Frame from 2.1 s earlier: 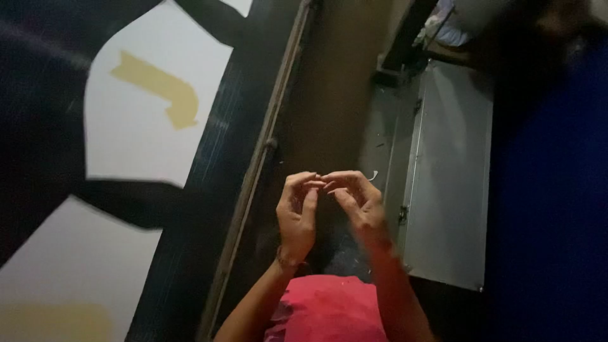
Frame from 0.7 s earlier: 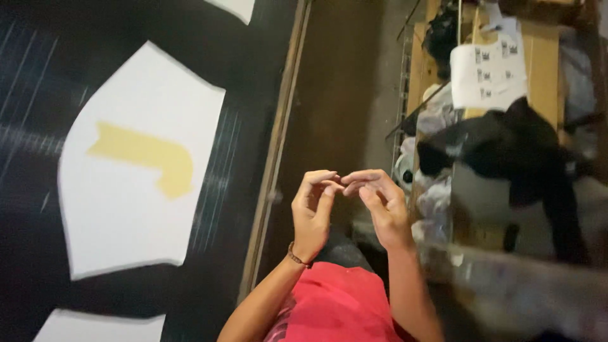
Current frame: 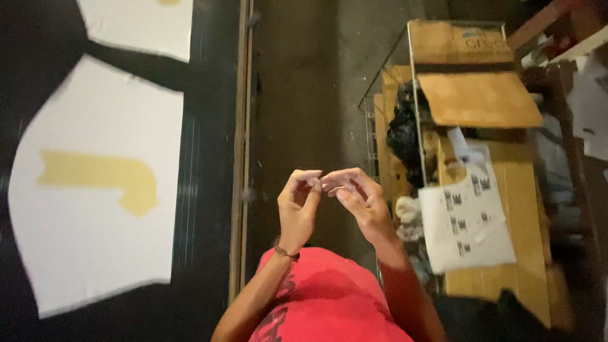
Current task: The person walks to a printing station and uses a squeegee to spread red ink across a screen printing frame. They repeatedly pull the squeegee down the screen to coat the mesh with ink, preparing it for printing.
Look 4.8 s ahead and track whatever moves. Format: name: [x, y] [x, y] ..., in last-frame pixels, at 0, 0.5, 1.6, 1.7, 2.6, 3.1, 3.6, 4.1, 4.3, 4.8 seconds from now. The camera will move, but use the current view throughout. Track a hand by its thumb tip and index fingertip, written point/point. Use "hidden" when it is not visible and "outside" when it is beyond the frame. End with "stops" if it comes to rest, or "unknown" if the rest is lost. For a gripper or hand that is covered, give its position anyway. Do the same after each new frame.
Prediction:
left hand: [320, 184]/[321, 175] outside outside outside outside outside outside outside outside outside
right hand: [336, 191]/[328, 178] outside outside outside outside outside outside outside outside outside

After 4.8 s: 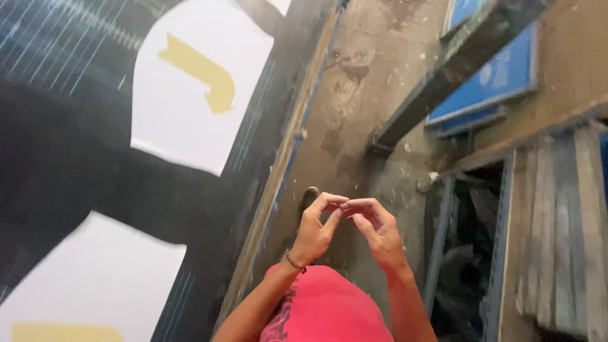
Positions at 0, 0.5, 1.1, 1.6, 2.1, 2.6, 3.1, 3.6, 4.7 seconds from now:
left hand: [343, 210]/[350, 200] [371, 25]/[378, 13] outside outside outside outside outside outside outside
right hand: [355, 213]/[347, 203] [383, 24]/[376, 21] outside outside outside outside outside outside outside

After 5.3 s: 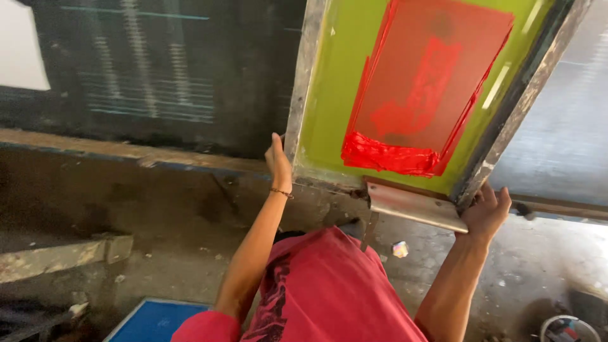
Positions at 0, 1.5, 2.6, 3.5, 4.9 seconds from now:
green printing screen with red ink: [418, 90] [401, 71] [391, 87] [379, 90] [386, 99]
metal squeegee with red blade: [415, 205] [411, 190] [406, 201] [400, 211] [408, 194]
left hand: [274, 136]/[276, 159] [272, 131]/[271, 129] [274, 131]/[287, 143] [253, 155]/[251, 153] [291, 134]/[286, 126]
right hand: [502, 189]/[477, 176] [497, 172]/[484, 158] [474, 181]/[481, 169] [467, 182]/[481, 170] [488, 172]/[483, 156]

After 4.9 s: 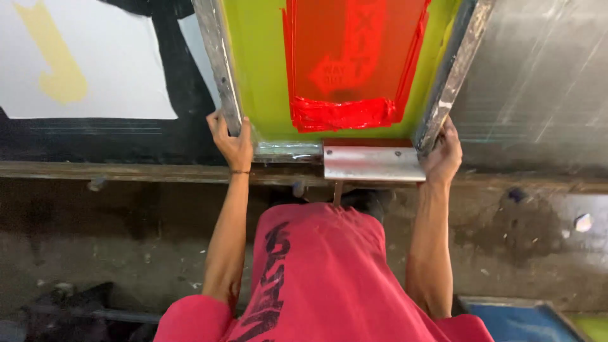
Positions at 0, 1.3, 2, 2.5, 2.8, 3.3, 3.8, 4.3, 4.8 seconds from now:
metal squeegee with red blade: [372, 160] [372, 162] [369, 161] [366, 147] [364, 128] [420, 102] [383, 136] [375, 130] [341, 161]
left hand: [242, 117]/[235, 109] [241, 120]/[228, 105] [238, 125]/[215, 109] [242, 130]/[231, 115] [245, 135]/[238, 120] [222, 120]/[203, 104] [340, 150]/[338, 121] [353, 167]/[348, 141] [284, 140]/[318, 144]
right hand: [448, 128]/[444, 110] [437, 134]/[441, 118] [376, 190]/[403, 149] [393, 146]/[395, 140] [393, 135]/[399, 138] [418, 130]/[424, 145] [386, 145]/[394, 142] [371, 176]/[369, 188] [372, 149]/[361, 144]

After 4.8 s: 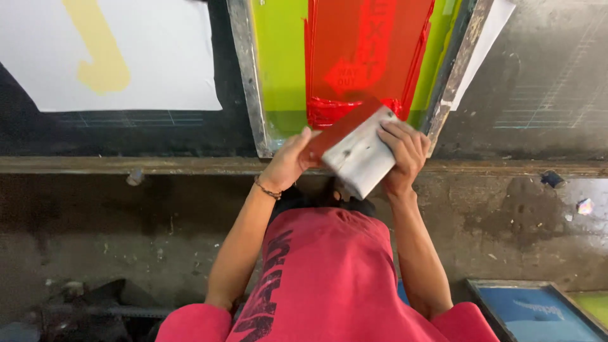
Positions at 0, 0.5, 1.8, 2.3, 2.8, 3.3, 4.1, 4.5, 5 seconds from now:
green printing screen with red ink: [353, 59] [353, 59] [353, 59] [351, 73] [348, 74] stops
metal squeegee with red blade: [357, 148] [415, 117] [448, 98] [478, 73] [481, 78] [466, 81] [466, 80] [476, 81] [469, 94]
left hand: [308, 129]/[336, 134] [318, 128]/[329, 113] [265, 92]/[255, 78] [261, 95]/[243, 80] [260, 95]/[242, 81] [262, 95]/[243, 80] [261, 94]/[244, 79] [262, 94]/[242, 78] [261, 99]/[244, 82]
right hand: [384, 137]/[375, 133] [396, 138]/[409, 136] [433, 117]/[454, 110] [455, 86]/[464, 102] [461, 92]/[475, 105] [451, 91]/[461, 102] [459, 93]/[468, 94] [461, 99]/[472, 111] [451, 113]/[463, 124]

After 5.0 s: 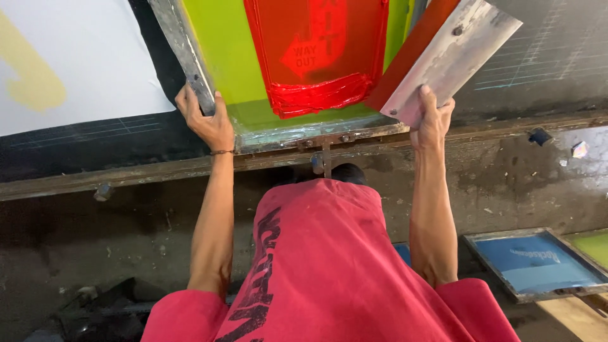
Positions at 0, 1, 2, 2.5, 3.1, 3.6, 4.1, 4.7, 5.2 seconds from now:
green printing screen with red ink: [304, 55] [306, 61] [308, 63] [309, 68] stops
metal squeegee with red blade: [442, 59] [443, 65] [436, 63] [413, 64] [322, 124] [318, 136] [317, 132] [317, 130] hidden
left hand: [215, 93]/[191, 78] [216, 93]/[190, 79] [218, 92]/[193, 75] [223, 93]/[170, 87] [294, 138]/[294, 131] [287, 142]/[292, 139] [285, 140]/[289, 136] [284, 137]/[287, 134] unknown
right hand: [424, 83]/[439, 93] [426, 88]/[440, 97] [420, 84]/[438, 92] [402, 103]/[432, 73] [349, 131]/[343, 124] [344, 139]/[336, 133] [345, 135]/[335, 127] [350, 127]/[340, 125] unknown

